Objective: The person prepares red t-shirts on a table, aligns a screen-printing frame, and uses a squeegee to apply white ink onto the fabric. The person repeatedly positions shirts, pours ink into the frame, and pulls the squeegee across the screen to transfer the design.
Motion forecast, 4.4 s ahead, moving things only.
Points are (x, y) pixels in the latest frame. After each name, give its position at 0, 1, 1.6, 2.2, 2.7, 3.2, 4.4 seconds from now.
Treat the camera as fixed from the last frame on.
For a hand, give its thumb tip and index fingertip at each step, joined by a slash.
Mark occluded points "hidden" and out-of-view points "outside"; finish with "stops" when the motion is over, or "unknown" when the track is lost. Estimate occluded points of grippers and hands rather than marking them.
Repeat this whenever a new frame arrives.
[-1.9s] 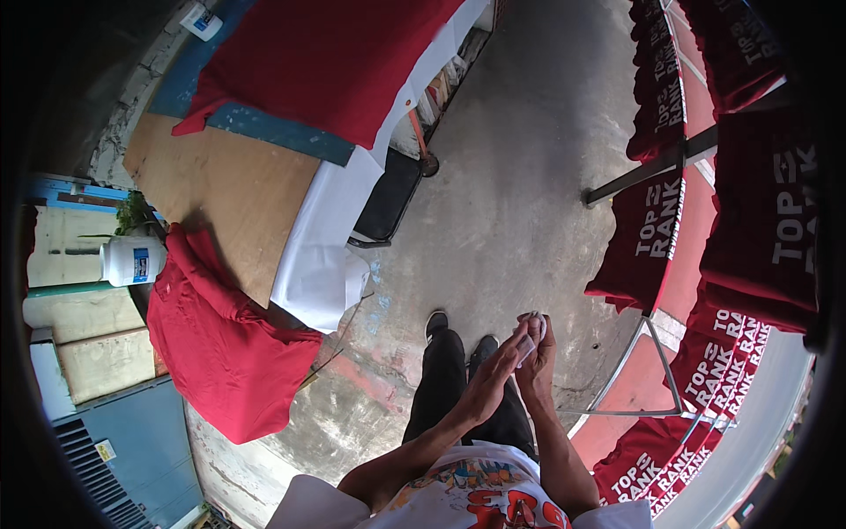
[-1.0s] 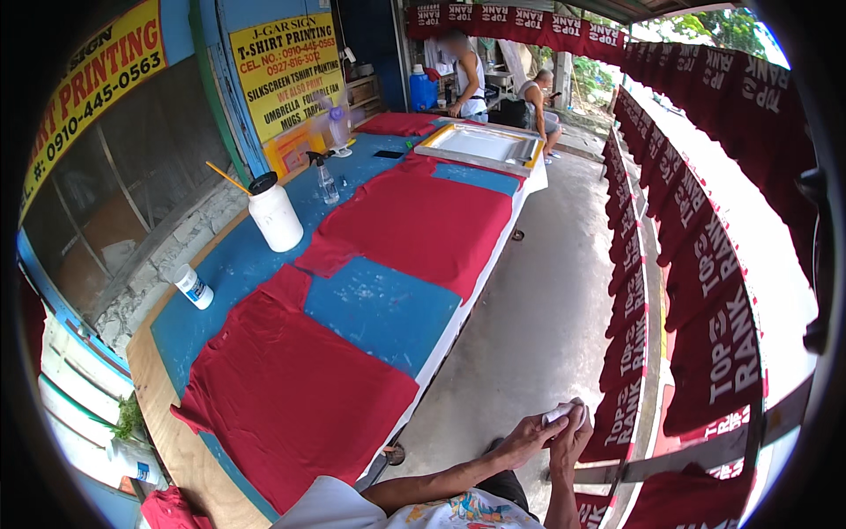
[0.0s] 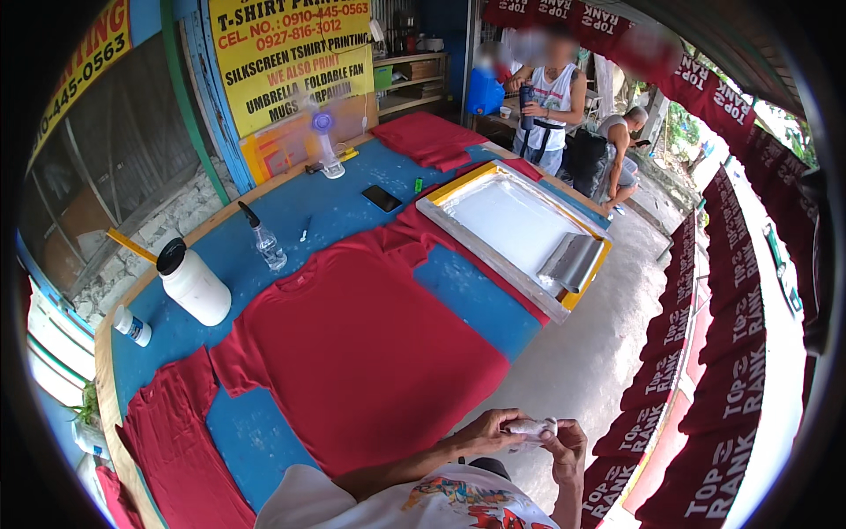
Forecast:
crumpled white rag: (533, 428) (331, 217) (337, 209) stops
metal squeegee: (571, 262) (571, 262) (571, 262) (565, 259) (560, 246) (584, 260) (465, 198)
left hand: (520, 439)/(527, 424) (326, 229)/(324, 215) (578, 276)/(567, 253) (567, 289)/(562, 263) (559, 255)/(554, 241) (587, 274)/(582, 257) (463, 202)/(461, 190)
right hand: (545, 434)/(551, 424) (609, 395)/(609, 399) (616, 270)/(615, 260) (596, 254)/(588, 234) (597, 261)/(586, 232) (598, 257)/(587, 233) (602, 262)/(590, 239)

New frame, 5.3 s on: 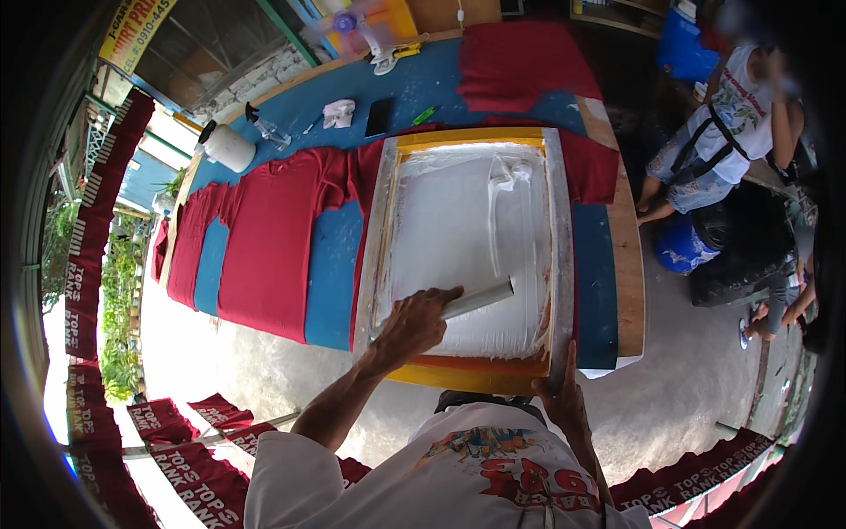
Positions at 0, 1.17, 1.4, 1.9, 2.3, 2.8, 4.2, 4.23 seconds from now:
yellow and silver screen-printing frame: (465, 251) (475, 248) (473, 254) (473, 259) (473, 243) (472, 236) (468, 259) (467, 259)
metal squeegee: (446, 311) (461, 323) (449, 327) (454, 360) (465, 313) (464, 185) (460, 341) (460, 341)
left hand: (436, 316)/(458, 286) (447, 334)/(485, 321) (437, 337)/(473, 319) (445, 368)/(475, 344) (462, 324)/(483, 301) (460, 183)/(481, 169) (455, 362)/(479, 335) (456, 364)/(479, 336)

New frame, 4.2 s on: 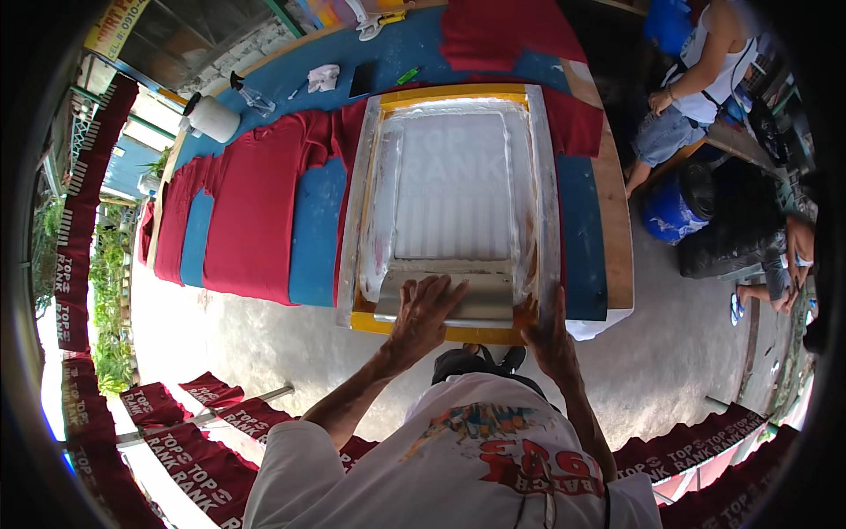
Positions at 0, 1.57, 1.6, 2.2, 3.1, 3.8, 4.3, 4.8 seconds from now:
yellow and silver screen-printing frame: (451, 204) (466, 205) (469, 205) (443, 198) (278, 237) (241, 217) (248, 213) (252, 213)
metal squeegee: (446, 294) (464, 308) stops
left hand: (442, 316)/(464, 285) (320, 292)/(339, 291) (324, 292)/(340, 292) (325, 265)/(337, 285) (223, 305)/(246, 311) (201, 266)/(213, 276) (208, 261)/(216, 269) (211, 263)/(219, 268)
right hand: (526, 330)/(563, 290) (579, 303)/(588, 292) (580, 303)/(588, 292) (598, 290)/(592, 305) (414, 316)/(427, 309) (292, 275)/(307, 276) (297, 275)/(310, 283) (307, 274)/(322, 277)

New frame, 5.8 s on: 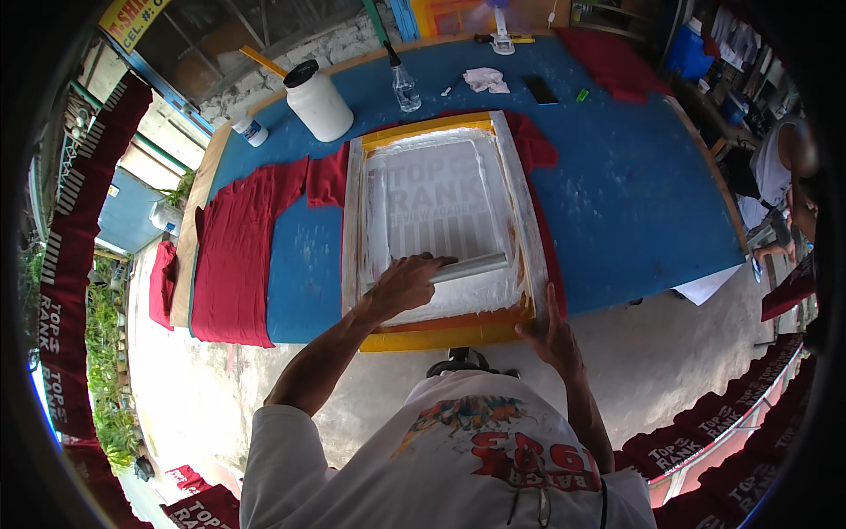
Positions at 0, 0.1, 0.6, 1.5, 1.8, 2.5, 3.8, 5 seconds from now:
metal squeegee: (438, 274) (436, 274) (437, 328) (409, 148) (414, 175) (423, 217) (424, 276) (425, 157)
left hand: (425, 287)/(452, 262) (422, 287)/(450, 261) (429, 333)/(452, 311) (399, 156)/(421, 138) (403, 183)/(422, 164) (411, 225)/(434, 201) (409, 287)/(443, 267) (418, 171)/(439, 154)

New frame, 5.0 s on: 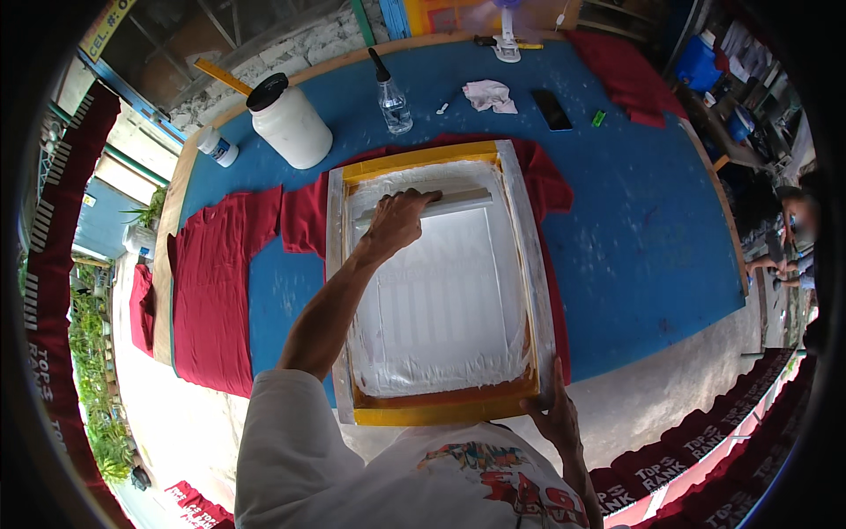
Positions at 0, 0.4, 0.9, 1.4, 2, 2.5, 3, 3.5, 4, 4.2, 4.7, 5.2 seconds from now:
yellow and silver screen-printing frame: (438, 278) (440, 277) (433, 281) (433, 284) (425, 282) (432, 273) (421, 285) (248, 329) (203, 329) (202, 327) (216, 318) (220, 309)
metal squeegee: (423, 206) (416, 185) (437, 315) (445, 363) (209, 375) stops
left hand: (412, 215)/(437, 194) (404, 194)/(430, 174) (424, 338)/(450, 316) (438, 401)/(457, 370) (360, 380)/(337, 366) (345, 374)/(345, 383) (315, 347)/(313, 333) (213, 361)/(226, 358) (182, 383)/(196, 393) (182, 385)/(195, 395) (187, 367)/(197, 374) (189, 356)/(197, 363)
right hand: (522, 405)/(560, 360) (523, 405)/(559, 360) (523, 398)/(559, 353) (524, 394)/(560, 349) (546, 368)/(565, 340) (578, 356)/(580, 346) (542, 353)/(541, 347) (325, 446)/(335, 443) (258, 398)/(277, 406) (260, 392)/(276, 390) (282, 388)/(299, 379) (286, 381)/(304, 371)

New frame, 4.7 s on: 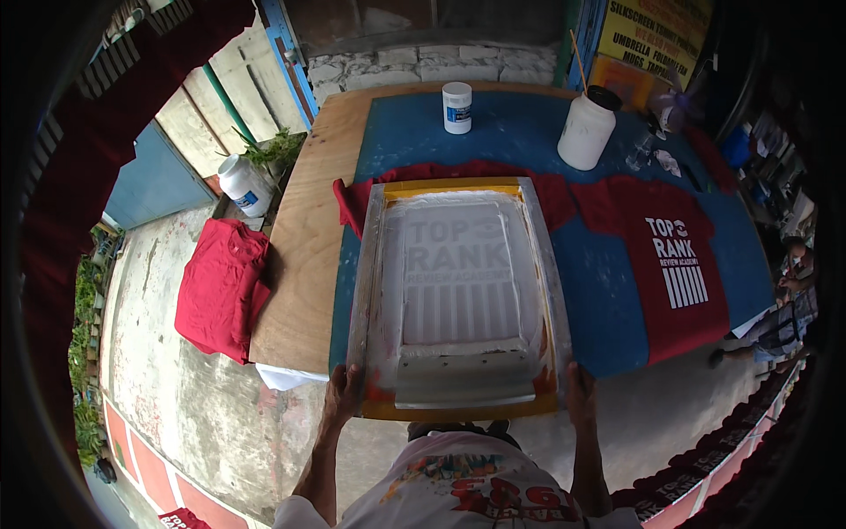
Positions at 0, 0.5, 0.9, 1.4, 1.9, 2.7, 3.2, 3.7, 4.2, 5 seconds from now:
metal squeegee: (464, 377) (464, 377) (464, 377) (464, 377) (464, 377) (456, 345) (457, 370) (451, 217) (436, 200) (449, 328)
left hand: (355, 365)/(352, 379) (357, 349)/(352, 362) (355, 349)/(352, 361) (356, 352)/(351, 360) (409, 380)/(389, 343) (438, 358)/(467, 332) (450, 378)/(473, 355) (444, 228)/(463, 214) (427, 209)/(449, 196) (436, 334)/(464, 314)
right hand: (570, 364)/(569, 357) (557, 361)/(562, 352) (557, 356)/(556, 359) (553, 358)/(552, 362) (539, 379)/(557, 352) (517, 392)/(553, 350) stops

